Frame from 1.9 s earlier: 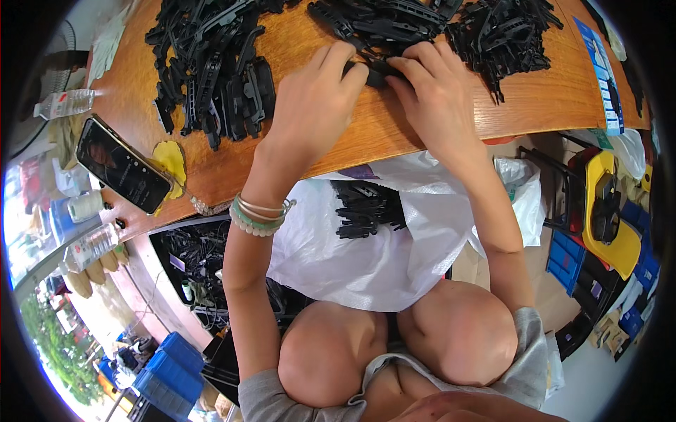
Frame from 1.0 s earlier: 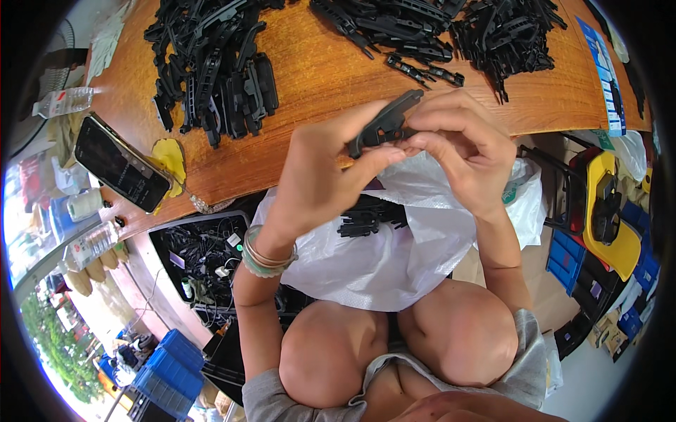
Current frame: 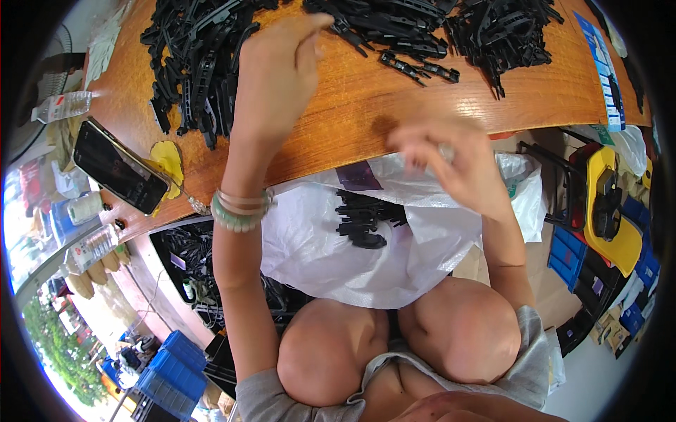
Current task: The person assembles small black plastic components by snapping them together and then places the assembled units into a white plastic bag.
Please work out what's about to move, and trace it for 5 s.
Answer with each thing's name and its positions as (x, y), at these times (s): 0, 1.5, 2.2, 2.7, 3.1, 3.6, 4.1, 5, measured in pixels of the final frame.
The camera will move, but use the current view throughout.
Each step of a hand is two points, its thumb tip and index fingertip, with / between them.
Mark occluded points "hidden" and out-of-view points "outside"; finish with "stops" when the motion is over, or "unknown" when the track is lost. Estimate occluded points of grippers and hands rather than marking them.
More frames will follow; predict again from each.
black plastic cover: hidden (402, 139) (382, 214) hidden hidden hidden hidden hidden
black plastic forked clip: (402, 66) (415, 154) (397, 212) hidden hidden hidden hidden hidden
black plastic cover: hidden hidden hidden (370, 22) (409, 100) (407, 126) (413, 139) hidden
black plastic forked clip: (438, 72) (438, 72) (438, 72) (444, 86) (420, 139) (421, 144) (425, 145) hidden
left hand: (319, 42)/(326, 20) (392, 162)/(393, 125) (391, 92)/(396, 59) (361, 35)/(359, 19) (391, 99)/(396, 80) (408, 152)/(404, 113) (410, 161)/(409, 130) (354, 54)/(358, 56)
right hand: (398, 174)/(388, 157) (410, 145)/(421, 107) (405, 198)/(399, 170) (439, 87)/(443, 75) (429, 150)/(424, 129) (426, 143)/(437, 110) (422, 147)/(430, 116) (441, 88)/(444, 64)

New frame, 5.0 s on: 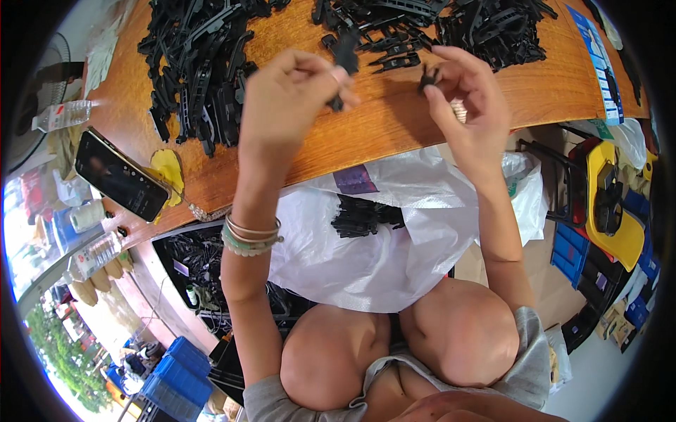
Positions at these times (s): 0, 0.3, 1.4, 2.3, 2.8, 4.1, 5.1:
black plastic cover: (342, 65) (386, 107) (396, 134) (366, 231) (366, 231) hidden hidden
black plastic forked clip: (429, 81) (409, 122) (406, 142) hidden hidden hidden hidden
black plastic cover: hidden hidden hidden hidden (350, 37) (391, 114) hidden
black plastic forked clip: (397, 63) (397, 63) (397, 63) (422, 76) (435, 83) (406, 130) hidden
left hand: (338, 60)/(344, 62) (364, 110)/(377, 105) (387, 151)/(387, 122) (398, 8)/outside (333, 41)/(336, 34) (390, 142)/(384, 106) (260, 85)/(242, 85)
right hand: (428, 89)/(430, 65) (418, 125)/(407, 99) (399, 144)/(406, 113) (404, 88)/(403, 74) (422, 90)/(421, 69) (415, 107)/(421, 72) (412, 79)/(417, 70)

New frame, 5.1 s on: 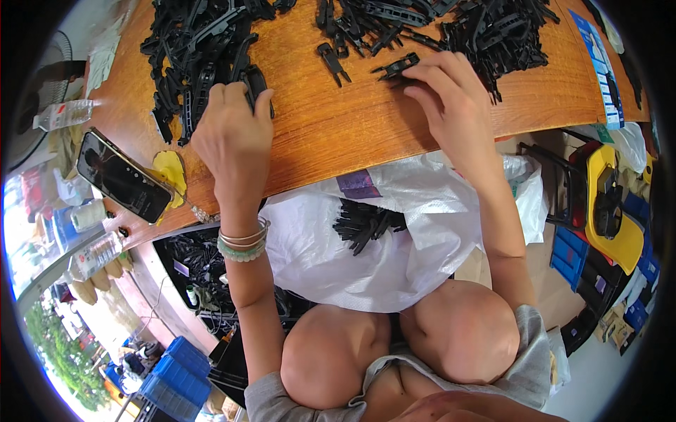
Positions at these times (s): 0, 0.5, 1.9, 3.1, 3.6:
black plastic cover: (257, 89) (282, 88) (388, 148) hidden hidden
black plastic forked clip: (406, 76) (427, 90) (402, 153) hidden hidden
black plastic cover: hidden hidden hidden (344, 20) (397, 107)
black plastic forked clip: (396, 66) (396, 66) (396, 66) (438, 89) (428, 122)
black plastic cover: hidden (271, 75) (272, 90) stops
left hand: (263, 89)/(245, 89) (284, 96)/(274, 89) (388, 163)/(383, 131) (338, 5)/outside (408, 120)/(411, 102)
right hand: (413, 85)/(417, 76) (417, 96)/(418, 70) (398, 152)/(399, 119) (433, 92)/(435, 73) (423, 127)/(420, 109)

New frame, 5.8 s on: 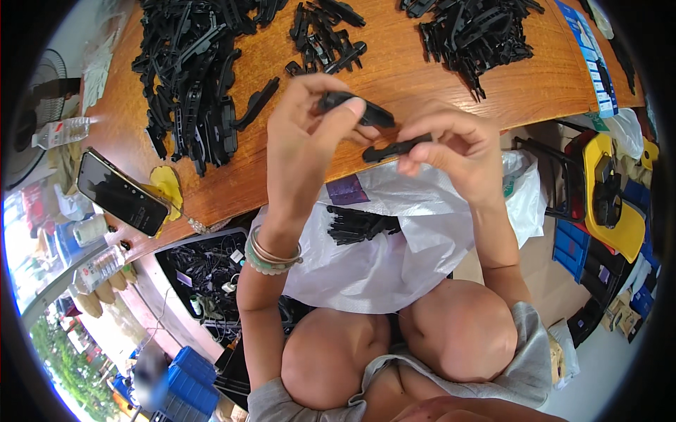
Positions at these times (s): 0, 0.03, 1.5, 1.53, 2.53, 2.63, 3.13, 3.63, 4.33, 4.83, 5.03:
black plastic cover: (343, 12) (343, 12) (343, 12) (343, 12) (376, 96) (381, 97) (384, 125) (378, 142) hidden hidden hidden
black plastic forked clip: (346, 58) (346, 58) (346, 58) (346, 58) (386, 130) (384, 127) (398, 140) (390, 149) hidden hidden hidden
black plastic cover: (258, 102) (258, 102) (258, 102) (258, 102) (258, 102) (258, 102) (258, 102) (258, 102) (279, 96) (373, 122) (375, 125)
black plastic forked clip: hidden hidden hidden hidden (355, 51) (355, 51) (355, 51) (355, 51) (374, 57) (393, 129) (391, 136)
left hand: (357, 98)/(351, 96) (359, 101)/(353, 100) (324, 39)/(324, 24) (326, 25)/(326, 11) (360, 92)/(365, 88) (364, 95)/(367, 89) (377, 142)/(376, 112) (374, 163)/(374, 136) (273, 90)/(282, 85) (387, 133)/(390, 101) (386, 147)/(379, 107)
right hand: (420, 145)/(409, 121) (415, 148)/(404, 125) (371, 124)/(363, 101) (364, 109)/(354, 88) (408, 124)/(399, 111) (408, 123)/(400, 109) (402, 122)/(404, 93) (391, 152)/(390, 126) (383, 68)/(389, 58) (398, 118)/(396, 108) (396, 127)/(397, 106)

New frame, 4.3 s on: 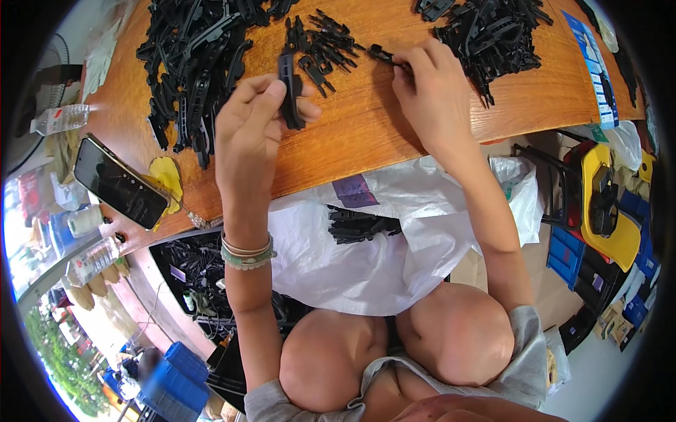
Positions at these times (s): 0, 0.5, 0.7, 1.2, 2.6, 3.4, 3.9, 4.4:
black plastic cover: (290, 91) (387, 121) (389, 125) (389, 138) hidden hidden hidden hidden
black plastic forked clip: (387, 57) (408, 129) (405, 135) (401, 146) hidden hidden hidden hidden
black plastic cover: hidden (236, 118) (236, 118) (236, 118) (356, 118) (363, 145) hidden hidden
black plastic forked clip: (316, 75) (316, 75) (316, 75) (316, 75) (363, 132) (376, 150) hidden hidden
black plastic cover: hidden hidden hidden hidden (227, 135) (227, 135) (240, 120) (304, 120)
black plastic forked clip: hidden hidden hidden hidden (334, 70) (334, 70) (334, 70) (363, 99)
left hand: (283, 84)/(292, 80) (399, 133)/(401, 102) (396, 148)/(390, 107) (389, 157)/(385, 121) (347, 113)/(357, 110) (370, 164)/(362, 134) (241, 122)/(231, 121) (295, 106)/(308, 101)
right hand: (393, 69)/(399, 59) (410, 119)/(408, 109) (407, 128)/(409, 107) (399, 142)/(403, 118) (386, 127)/(380, 120) (380, 147)/(383, 120) (354, 96)/(357, 89) (362, 113)/(355, 89)

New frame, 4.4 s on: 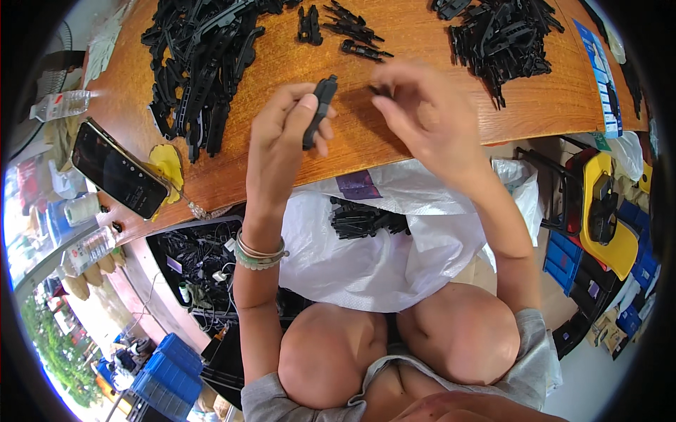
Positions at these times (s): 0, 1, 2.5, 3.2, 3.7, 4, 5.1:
black plastic cover: (319, 110) (395, 151) hidden hidden hidden hidden hidden
black plastic forked clip: (382, 92) (407, 157) hidden hidden hidden hidden hidden
black plastic cover: (215, 130) (215, 130) (237, 119) (299, 115) (378, 141) (376, 138) (350, 212)
black plastic forked clip: (364, 51) (364, 51) (386, 80) (407, 128) (378, 165) (383, 153) hidden
left hand: (309, 95)/(322, 91) (384, 165)/(388, 129) (247, 114)/(239, 110) (284, 118)/(275, 105) (360, 144)/(371, 133) (369, 151)/(375, 131) (353, 227)/(348, 199)
right hand: (378, 106)/(373, 81) (401, 157)/(408, 127) (394, 86)/(397, 74) (412, 131)/(410, 117) (396, 157)/(393, 143) (396, 153)/(398, 136) (453, 146)/(450, 111)

